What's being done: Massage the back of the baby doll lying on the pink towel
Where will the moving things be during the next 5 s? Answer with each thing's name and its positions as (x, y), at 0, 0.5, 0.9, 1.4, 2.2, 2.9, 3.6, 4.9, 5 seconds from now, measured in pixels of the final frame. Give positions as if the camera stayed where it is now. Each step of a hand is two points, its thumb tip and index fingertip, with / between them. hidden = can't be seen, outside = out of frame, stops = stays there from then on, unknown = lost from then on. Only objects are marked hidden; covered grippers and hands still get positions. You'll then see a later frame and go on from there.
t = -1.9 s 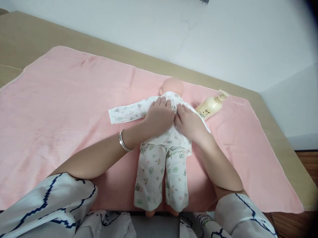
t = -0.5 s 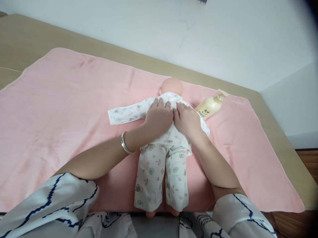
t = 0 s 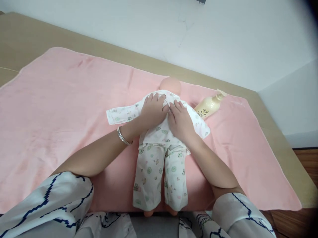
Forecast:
left hand: (165, 106)/(167, 98) (165, 105)/(165, 96) (165, 104)/(165, 97) (165, 102)/(163, 93) (165, 105)/(164, 96) stops
right hand: (172, 112)/(170, 102) (174, 118)/(170, 107) (181, 104)/(181, 93) (171, 110)/(169, 98) (215, 94)/(218, 87) (218, 96)/(214, 88) (214, 88)/(216, 89) (217, 87)/(211, 85) (216, 86)/(211, 84)

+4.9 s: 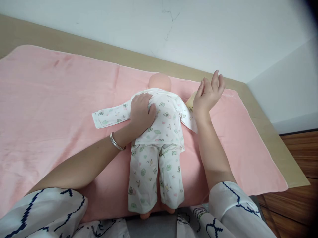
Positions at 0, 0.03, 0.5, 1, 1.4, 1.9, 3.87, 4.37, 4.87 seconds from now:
right hand: (205, 81)/(200, 79) (205, 80)/(199, 79) (206, 83)/(206, 75) (207, 86)/(230, 71) (207, 85)/(229, 71) (207, 85)/(226, 72) (207, 82)/(226, 69) unknown

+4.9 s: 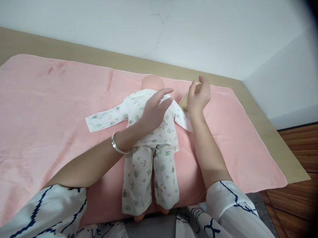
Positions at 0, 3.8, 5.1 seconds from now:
right hand: (195, 82)/(198, 76) (102, 197)/(107, 122) (111, 174)/(115, 108)

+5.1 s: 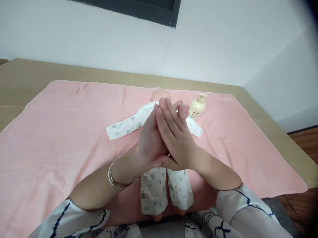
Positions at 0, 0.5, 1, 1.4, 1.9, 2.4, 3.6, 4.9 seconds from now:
right hand: (143, 165)/(142, 116) (143, 178)/(147, 119) (141, 169)/(152, 114) (151, 123)/(149, 114) (157, 120)/(153, 110) (157, 121)/(155, 110) (166, 115)/(168, 109) (166, 119)/(165, 118)

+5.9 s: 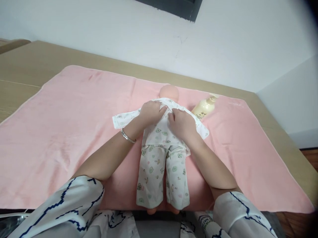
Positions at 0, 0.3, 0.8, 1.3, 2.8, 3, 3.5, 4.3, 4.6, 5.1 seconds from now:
left hand: (165, 106)/(161, 109) (171, 110)/(162, 112) (166, 108)/(160, 110) (167, 109)/(162, 106) (164, 115)/(165, 114) (163, 116)/(164, 117) (164, 116)/(164, 113) (165, 108)/(162, 107) (164, 118)/(162, 120) (163, 117)/(163, 116)
right hand: (171, 113)/(171, 117) (172, 108)/(174, 103) (169, 110)/(173, 112) (171, 109)/(176, 104) (172, 108)/(174, 106) (172, 112)/(174, 108) (173, 108)/(174, 106) (172, 109)/(173, 110) (172, 111)/(175, 116) (171, 111)/(173, 113)

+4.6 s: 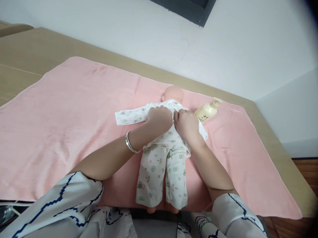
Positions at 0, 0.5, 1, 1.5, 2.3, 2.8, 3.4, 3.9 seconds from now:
left hand: (167, 118)/(165, 120) (167, 116)/(166, 116) (167, 108)/(166, 108) (168, 119)/(167, 117) (163, 111)/(164, 114) (169, 113)/(169, 115) (170, 107)/(171, 104) (171, 110)/(171, 110)
right hand: (176, 111)/(178, 116) (175, 111)/(176, 114) (175, 116)/(178, 118) (175, 115)/(177, 116) (174, 117)/(176, 120) (175, 109)/(177, 105) (176, 112)/(176, 111) (177, 110)/(176, 110)

